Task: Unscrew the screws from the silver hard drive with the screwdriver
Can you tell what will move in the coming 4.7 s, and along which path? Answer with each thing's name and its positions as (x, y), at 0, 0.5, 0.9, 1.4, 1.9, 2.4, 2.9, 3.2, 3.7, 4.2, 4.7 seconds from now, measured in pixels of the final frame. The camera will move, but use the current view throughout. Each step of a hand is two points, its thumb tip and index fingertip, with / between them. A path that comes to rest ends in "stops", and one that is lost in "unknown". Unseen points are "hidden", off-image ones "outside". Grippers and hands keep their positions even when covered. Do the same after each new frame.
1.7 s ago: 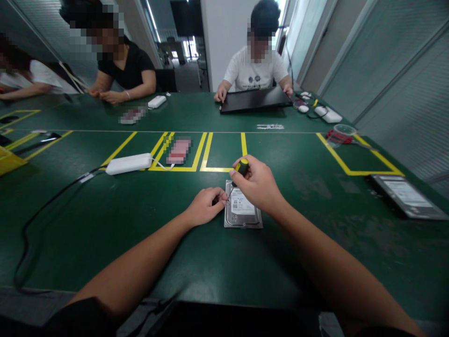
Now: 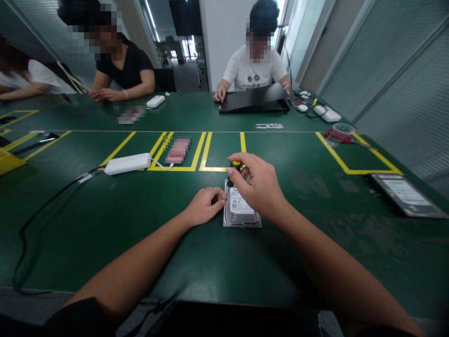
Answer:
right hand: (231, 169)/(228, 162) (234, 170)/(230, 161) (233, 168)/(230, 162) (232, 167)/(233, 165) (235, 167)/(234, 162) (234, 167)/(234, 164) (234, 166)/(235, 164) (234, 166)/(237, 166) (236, 166)/(234, 163) (230, 169)/(232, 166) (229, 170)/(232, 167)

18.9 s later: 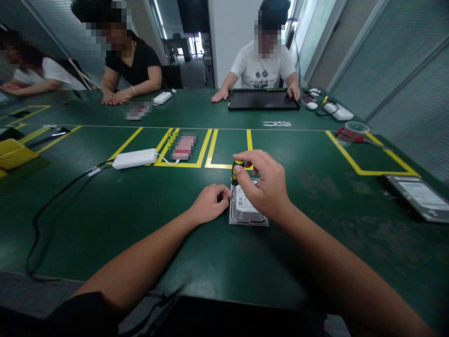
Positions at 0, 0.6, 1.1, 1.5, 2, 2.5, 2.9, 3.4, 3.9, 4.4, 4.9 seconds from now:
right hand: (240, 168)/(233, 161) (241, 171)/(231, 159) (241, 170)/(231, 160) (243, 168)/(233, 158) (241, 169)/(230, 157) (242, 167)/(230, 158) (238, 168)/(230, 161) (234, 171)/(231, 161) (237, 171)/(231, 157) (227, 179)/(232, 175) (235, 170)/(238, 171)

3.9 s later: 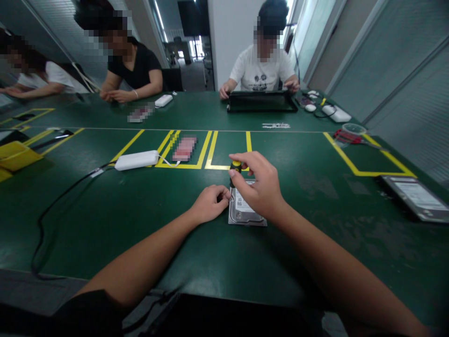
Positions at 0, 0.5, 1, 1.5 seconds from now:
black and yellow screwdriver: (235, 172) (232, 174) (241, 169) (299, 182)
right hand: (236, 172)/(229, 159) (226, 179)/(231, 176) (233, 171)/(237, 172) (295, 185)/(288, 176)

